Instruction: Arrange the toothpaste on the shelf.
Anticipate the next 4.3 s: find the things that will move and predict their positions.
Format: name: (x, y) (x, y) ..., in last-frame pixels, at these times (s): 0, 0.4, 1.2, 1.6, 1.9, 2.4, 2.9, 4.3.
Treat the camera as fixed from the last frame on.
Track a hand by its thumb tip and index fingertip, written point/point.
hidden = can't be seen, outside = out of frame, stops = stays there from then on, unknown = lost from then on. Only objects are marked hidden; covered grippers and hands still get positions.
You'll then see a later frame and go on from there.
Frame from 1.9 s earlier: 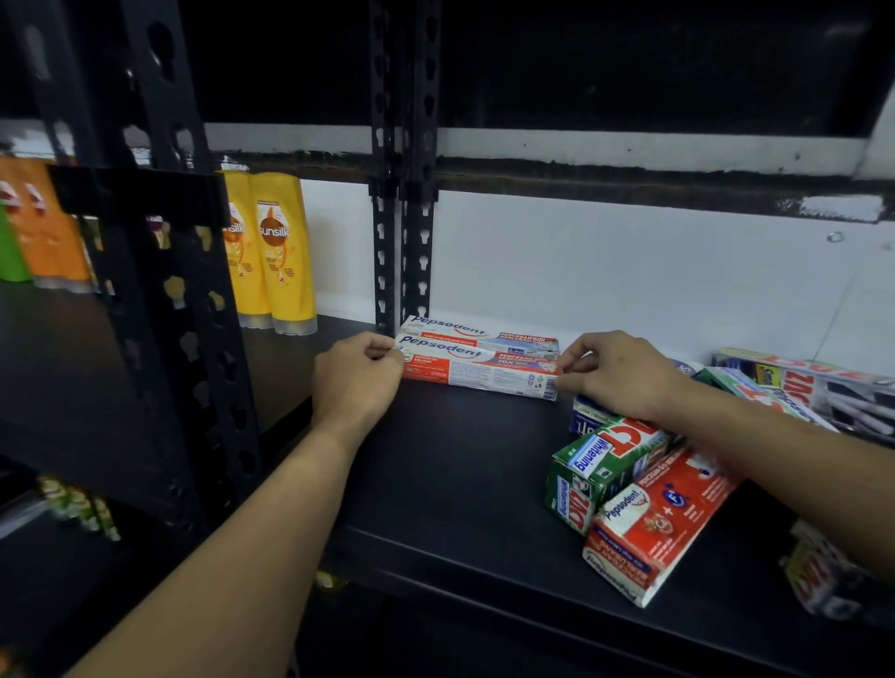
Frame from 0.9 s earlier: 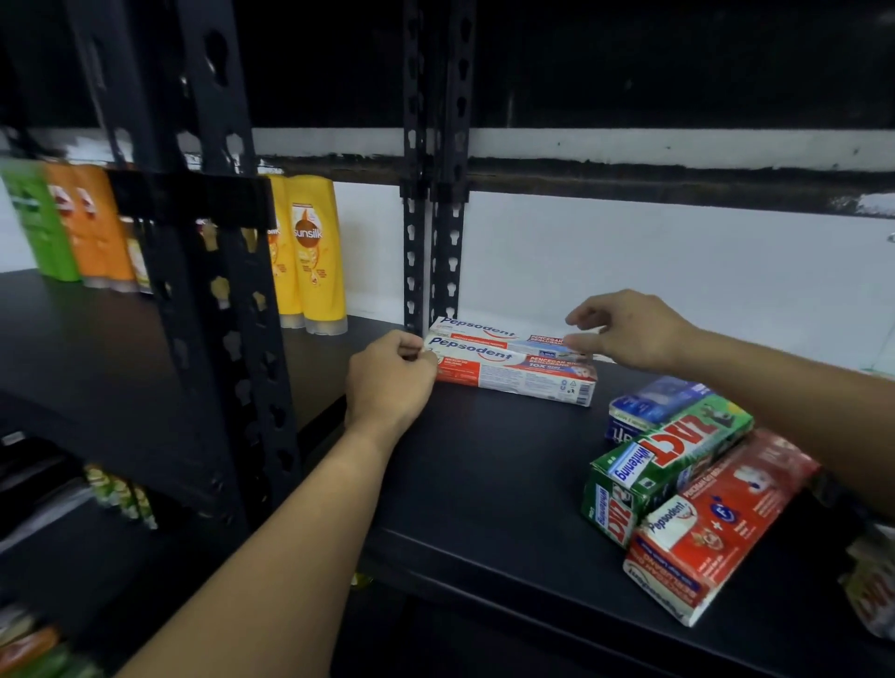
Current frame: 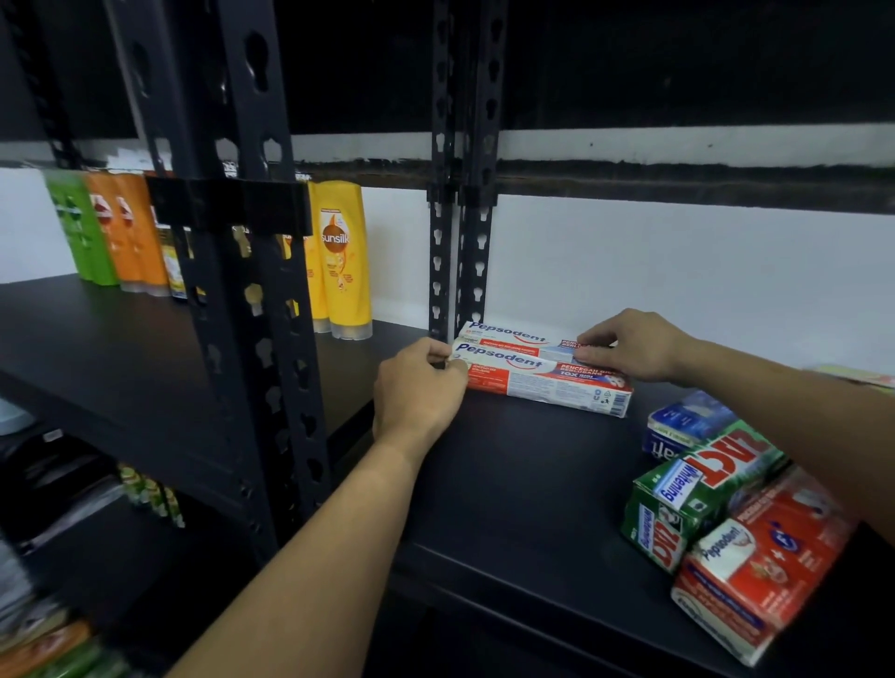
red and white Pepsodent box: (766, 558) (766, 558) (766, 558) (766, 558) (766, 558) (766, 558) (811, 544) (567, 586)
left hand: (453, 357)/(453, 351) (451, 356)/(450, 349) (452, 358)/(454, 352) (452, 357)/(454, 352) (454, 358)/(454, 350) (639, 416)/(641, 385) (863, 658)/(822, 558) outside/(523, 577)
right hand: (573, 351)/(576, 345) (633, 349)/(646, 335) (615, 387)/(619, 392) (616, 388)/(622, 388) (624, 384)/(631, 378) outside outside outside/(713, 525)

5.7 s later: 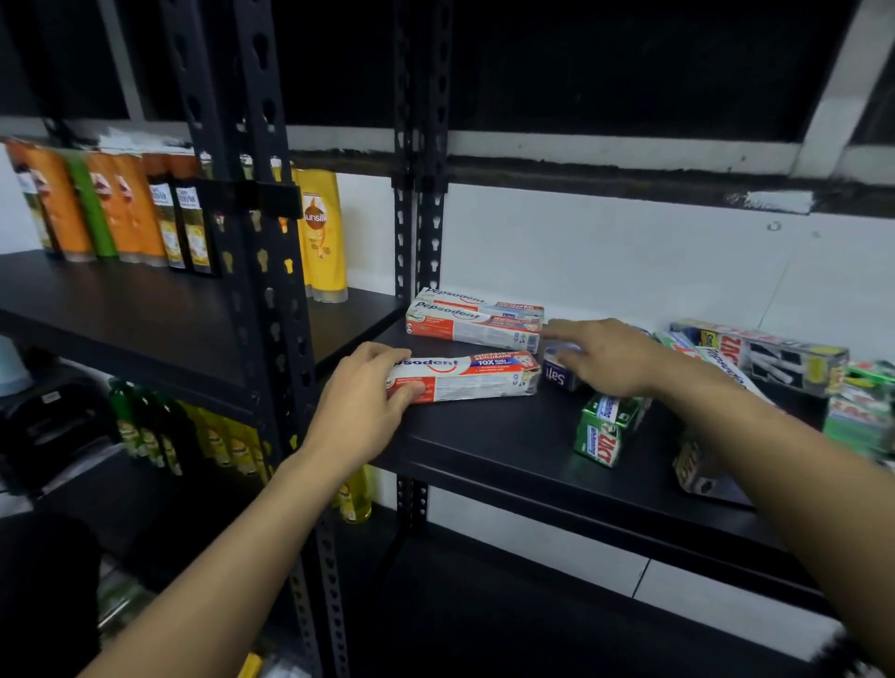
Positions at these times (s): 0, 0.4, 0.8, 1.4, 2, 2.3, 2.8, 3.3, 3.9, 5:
red and white Pepsodent box: (463, 377) (470, 359) (465, 352) (468, 348) (468, 345) (469, 346) (468, 345) (469, 344) (467, 345) (442, 339)
left hand: (418, 380)/(405, 346) (430, 356)/(421, 328) (412, 339)/(400, 315) (404, 330)/(398, 323) (396, 324)/(396, 320) (395, 324)/(394, 324) (394, 328)/(396, 317) (394, 327)/(396, 315) (390, 328)/(393, 320) (609, 360)/(599, 328)
right hand: (559, 349)/(536, 331) (557, 364)/(565, 365) (534, 358)/(551, 358) (545, 360)/(547, 349) (551, 356)/(544, 344) (548, 358)/(542, 350) (546, 360)/(541, 347) (550, 364)/(542, 347) (552, 357)/(544, 347) (773, 385)/(759, 357)

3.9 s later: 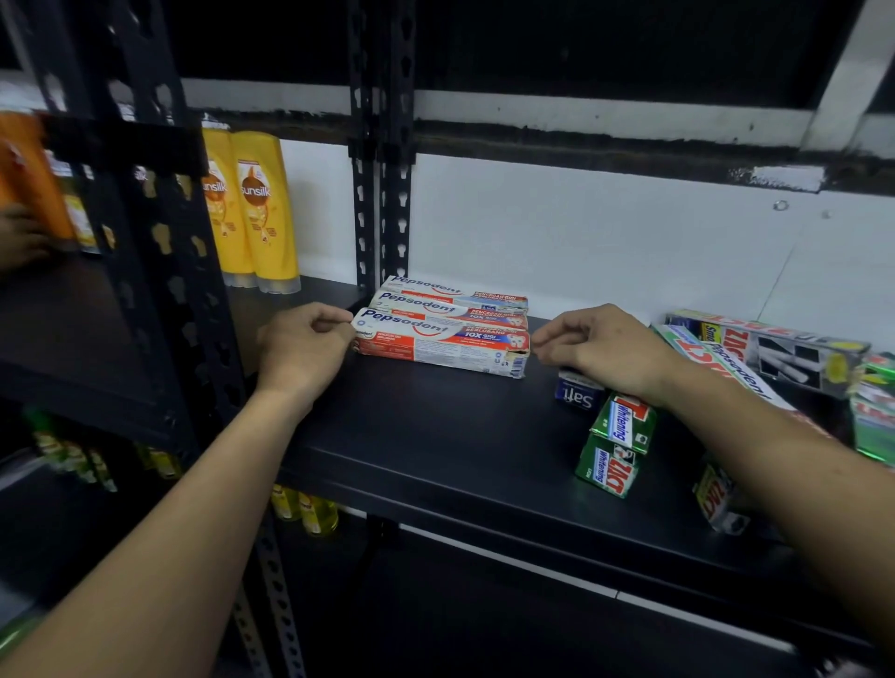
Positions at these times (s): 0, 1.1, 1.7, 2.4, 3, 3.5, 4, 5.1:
red and white Pepsodent box: (764, 390) (764, 390) (764, 390) (775, 410) (760, 404) (815, 460) (855, 507) (672, 401)
black Zact Smokers box: (726, 500) (726, 500) (865, 521) outside outside stops
left hand: (348, 326)/(352, 317) (620, 367)/(605, 326) (742, 412)/(728, 409) (869, 441)/(853, 421) outside/(870, 440) outside outside (659, 411)/(612, 338)
right hand: (542, 359)/(533, 347) (818, 395)/(793, 359) outside/(886, 450) outside outside outside outside outside

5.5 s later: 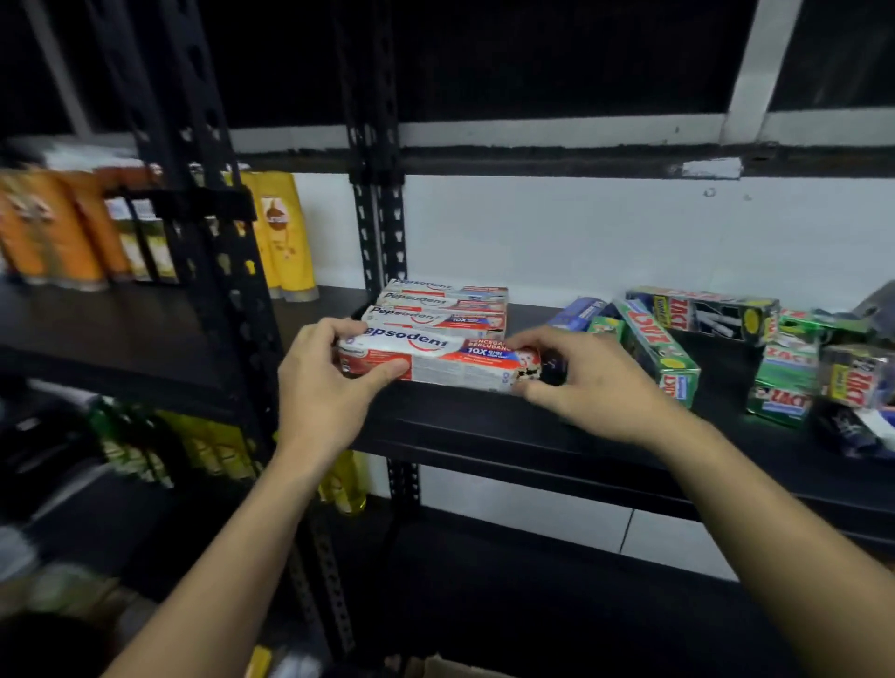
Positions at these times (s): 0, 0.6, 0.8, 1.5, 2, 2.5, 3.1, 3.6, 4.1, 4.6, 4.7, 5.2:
left hand: (406, 363)/(365, 331) (394, 350)/(360, 321) (387, 330)/(360, 287) (364, 326)/(355, 309) (364, 326)/(355, 307) (370, 323)/(359, 306) (369, 324)/(359, 305) (360, 323)/(378, 310) stops
right hand: (517, 386)/(503, 343) (485, 373)/(498, 344) (484, 371)/(505, 342) (490, 360)/(505, 344) (494, 362)/(503, 344) (491, 364)/(495, 313) (491, 335)/(495, 307) (504, 301)/(488, 301) (502, 301)/(487, 302) (491, 284)/(493, 280) (485, 287)/(489, 287) (483, 291)/(490, 291)

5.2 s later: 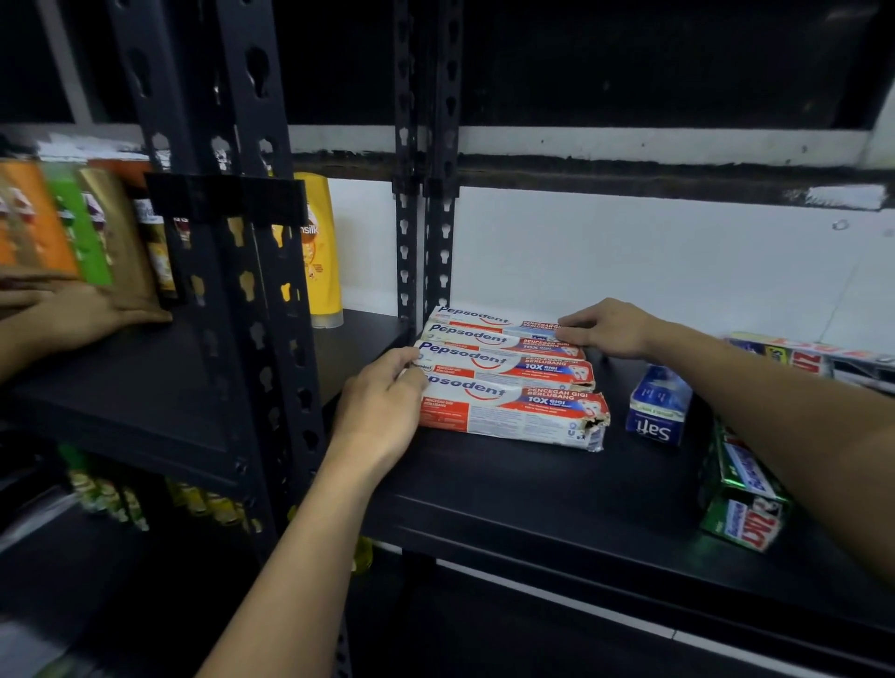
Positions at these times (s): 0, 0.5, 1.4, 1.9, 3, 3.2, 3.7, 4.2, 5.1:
red and white Pepsodent box: (512, 411) (509, 413) (505, 412) (499, 405) (515, 406) (529, 416) stops
blue Safi toothpaste box: (660, 404) (660, 404) (660, 404) (660, 404) (660, 404) (660, 404) (741, 393) (859, 520) (746, 553)
green Zact Whitening box: (744, 485) (744, 485) (744, 485) (744, 485) (820, 463) (850, 461) outside outside outside
left hand: (418, 369)/(428, 352) (418, 367)/(426, 357) (419, 364)/(400, 351) (419, 363)/(400, 350) (450, 377)/(435, 351) (625, 434)/(622, 391) (721, 441)/(701, 395) (741, 545)/(765, 505) (703, 625)/(634, 506)
right hand: (556, 330)/(558, 329) (616, 396)/(600, 369) (614, 433)/(599, 421) (614, 448)/(585, 416) (804, 562)/(775, 474) (856, 548)/(837, 479) outside outside (764, 583)/(728, 486)

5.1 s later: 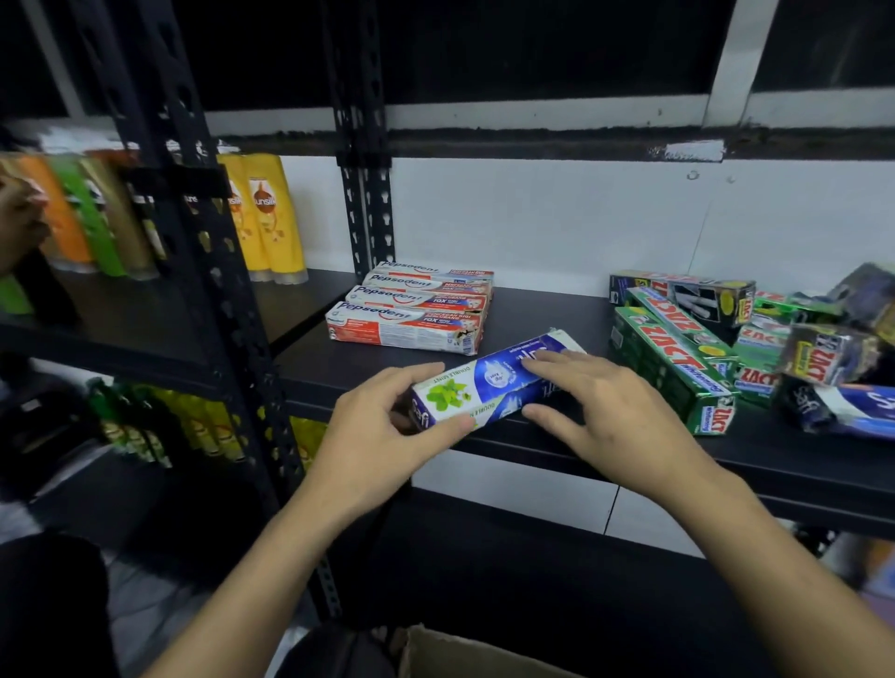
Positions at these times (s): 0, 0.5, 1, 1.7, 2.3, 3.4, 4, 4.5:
blue Safi toothpaste box: (494, 382) (529, 395) (547, 394) (585, 304) (563, 281) (557, 291) (562, 292) (552, 291)
left hand: (466, 421)/(447, 367) (501, 422)/(511, 394) (523, 430)/(532, 395) (479, 320)/(461, 298) stops
right hand: (529, 411)/(529, 361) (562, 406)/(558, 404) (552, 429)/(570, 390) (604, 300)/(627, 288) (611, 274)/(610, 254) (582, 289)/(590, 269) (592, 300)/(587, 272) (581, 296)/(573, 274)

